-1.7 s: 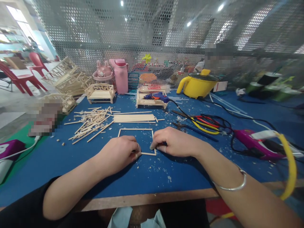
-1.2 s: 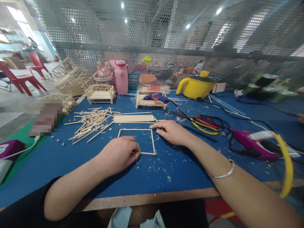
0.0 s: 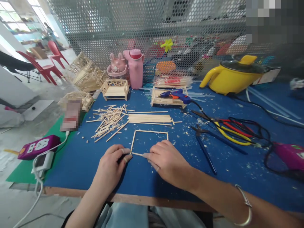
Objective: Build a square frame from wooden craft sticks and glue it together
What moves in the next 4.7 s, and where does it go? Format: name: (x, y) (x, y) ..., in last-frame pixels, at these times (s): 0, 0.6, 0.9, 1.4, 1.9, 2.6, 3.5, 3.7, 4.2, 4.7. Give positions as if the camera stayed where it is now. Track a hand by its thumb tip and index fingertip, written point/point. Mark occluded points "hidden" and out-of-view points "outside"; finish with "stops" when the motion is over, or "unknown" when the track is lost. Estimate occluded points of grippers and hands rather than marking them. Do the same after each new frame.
long wooden craft stick: (142, 155) (141, 156) (151, 160) stops
short wooden craft stick: (168, 137) (168, 137) (168, 137) (168, 137) (168, 137) (168, 137) (168, 137) (168, 137) (168, 137) (167, 146)
left hand: (146, 157)/(147, 155) (146, 157)/(148, 156) (147, 157)/(148, 157) (148, 158)/(147, 156) (148, 158)/(148, 153) (148, 158)/(151, 156) (145, 162)/(145, 158) (134, 169)/(135, 175) (143, 169)/(144, 166) (142, 171)/(145, 167)
right hand: (165, 161)/(162, 163) (165, 162)/(158, 162) (186, 142)/(178, 138) (189, 175)/(201, 176) (189, 166)/(200, 171) (188, 166)/(199, 170) (199, 152)/(206, 156) (202, 146)/(207, 151) (203, 137)/(206, 144) (189, 149)/(194, 155)

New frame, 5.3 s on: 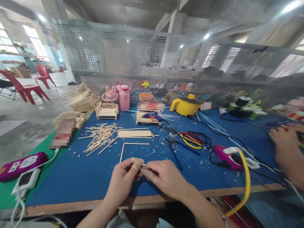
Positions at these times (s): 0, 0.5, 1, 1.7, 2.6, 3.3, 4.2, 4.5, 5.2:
short wooden craft stick: (142, 167) (135, 130) (133, 134) (138, 140) (139, 140) (139, 140) (135, 143) (133, 140) (139, 140)
blue-handled cutting pliers: (174, 146) (176, 148) (166, 127) (151, 144) (151, 144) (149, 145) (148, 150) (153, 140) (150, 139)
left hand: (158, 162)/(160, 169) (154, 133)/(156, 138) (151, 136)/(155, 137) (154, 143)/(155, 152) (154, 144)/(155, 153) (156, 143)/(154, 151) (161, 149)/(152, 154) (155, 144)/(154, 148) (156, 143)/(158, 145)
right hand: (164, 170)/(165, 175) (192, 161)/(199, 160) (188, 131)/(177, 131) (175, 156)/(163, 137) (175, 156)/(162, 138) (171, 158)/(160, 143) (172, 169)/(159, 161) (175, 163)/(161, 150) (176, 154)/(166, 134)

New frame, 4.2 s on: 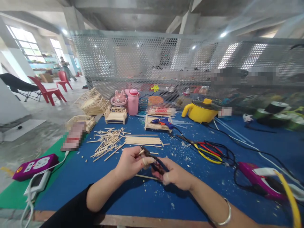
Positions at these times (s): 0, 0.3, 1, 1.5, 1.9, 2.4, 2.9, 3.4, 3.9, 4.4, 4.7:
short wooden craft stick: (142, 152) (140, 149) (147, 147) (147, 146) (148, 147) (147, 147) (147, 147) (147, 148) (148, 148) (152, 162) (154, 162)
blue-handled cutting pliers: (155, 161) (161, 151) (158, 149) (158, 151) (158, 151) (158, 151) (158, 151) (160, 152) (185, 163) (190, 160) (190, 160)
left hand: (170, 162)/(159, 166) (164, 156)/(162, 160) (164, 154)/(166, 155) (164, 154)/(167, 150) (164, 155)/(167, 150) (164, 155)/(168, 153) (163, 155)/(165, 152) (164, 156)/(167, 154) (165, 156)/(167, 153) (176, 160)/(177, 157) (175, 163)/(172, 157)
right hand: (182, 187)/(167, 175) (186, 180)/(170, 163) (187, 167)/(176, 144) (186, 168)/(175, 145) (188, 167)/(175, 145) (187, 168)/(174, 145) (187, 167)/(175, 145) (186, 166)/(173, 148) (203, 176)/(208, 163) (169, 169)/(168, 166) (172, 171)/(170, 166)

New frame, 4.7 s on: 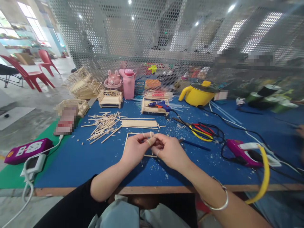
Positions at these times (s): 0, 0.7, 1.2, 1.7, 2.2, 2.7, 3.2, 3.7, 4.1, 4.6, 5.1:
short wooden craft stick: (152, 141) (157, 143) (158, 140) (158, 140) (158, 140) (158, 136) (156, 136) (157, 140) (159, 148) (159, 151) (159, 148)
short wooden craft stick: (126, 142) (126, 142) (126, 142) (126, 142) (126, 142) (126, 145) (125, 149) (125, 154) (124, 155) (126, 146) (128, 137)
long wooden craft stick: (134, 133) (134, 133) (134, 133) (134, 133) (134, 133) (134, 133) (154, 130) (146, 134) (143, 134) stops
left hand: (172, 142)/(170, 137) (145, 159)/(145, 154) (145, 157)/(145, 152) (146, 156)/(146, 156) (146, 155)/(147, 158) (144, 138)/(143, 138) (158, 137)/(159, 138) (153, 136)/(153, 140) (153, 136)/(155, 139) (165, 150)/(163, 148) (163, 155)/(162, 158)
right hand: (169, 150)/(167, 146) (176, 150)/(175, 140) (197, 154)/(195, 150) (173, 157)/(170, 160) (175, 157)/(170, 158) (177, 138)/(172, 139) (178, 142)/(179, 142) (180, 146)/(182, 149) (178, 145)/(182, 153) (181, 151)/(177, 151) (179, 147)/(177, 150)

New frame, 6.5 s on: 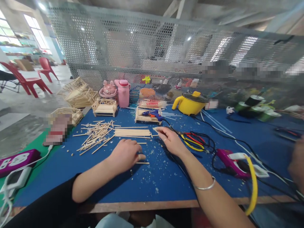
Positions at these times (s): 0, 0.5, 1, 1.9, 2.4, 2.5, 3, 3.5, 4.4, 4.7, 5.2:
long wooden craft stick: (139, 163) (139, 166) (138, 164) (139, 164) (133, 163) (133, 163) (133, 163) (133, 163) (130, 167) stops
short wooden craft stick: (156, 130) (145, 153) (148, 152) (147, 151) (149, 152) (149, 152) (148, 152) (144, 148) stops
short wooden craft stick: (119, 146) (119, 146) (119, 146) (119, 146) (119, 146) (119, 146) (119, 146) (119, 146) (116, 155) stops
long wooden craft stick: (140, 143) (140, 143) (140, 143) (140, 143) (143, 142) (144, 142) (143, 142) (134, 143) stops
left hand: (163, 161)/(158, 159) (148, 167)/(149, 173) (149, 166)/(148, 171) (151, 162)/(151, 164) (156, 147)/(157, 149) (155, 146)/(157, 149) (157, 146)/(158, 148) (133, 139)/(134, 138) (135, 151)/(137, 150) (136, 150)/(136, 150) (134, 153)/(134, 152)
right hand: (175, 138)/(170, 135) (166, 157)/(161, 162) (167, 157)/(161, 164) (169, 153)/(161, 154) (165, 151)/(163, 152) (165, 151)/(163, 152) (165, 151)/(162, 152) (168, 148)/(165, 147) (149, 167)/(150, 171) (148, 168)/(148, 171) (190, 171)/(189, 168)

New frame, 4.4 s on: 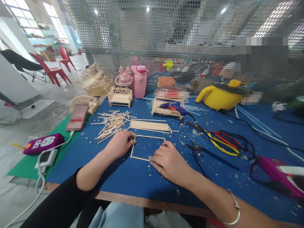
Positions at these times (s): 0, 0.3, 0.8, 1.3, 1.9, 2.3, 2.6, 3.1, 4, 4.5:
short wooden craft stick: (164, 141) (164, 141) (164, 141) (164, 149) stops
left hand: (151, 144)/(152, 142) (152, 143)/(152, 143) (151, 147)/(151, 145) (146, 163)/(149, 158) (145, 160)/(145, 164) (146, 162)/(146, 164) (147, 161)/(145, 165) (147, 161)/(146, 164) (145, 163)/(144, 158) (147, 162)/(146, 164)
right hand: (167, 164)/(167, 167) (166, 165)/(165, 167) (214, 173)/(214, 170) (193, 157)/(182, 156) (183, 167)/(180, 169) (184, 166)/(182, 170) (185, 167)/(186, 165) (188, 158)/(180, 158) (192, 148)/(184, 141) (191, 147)/(181, 139)

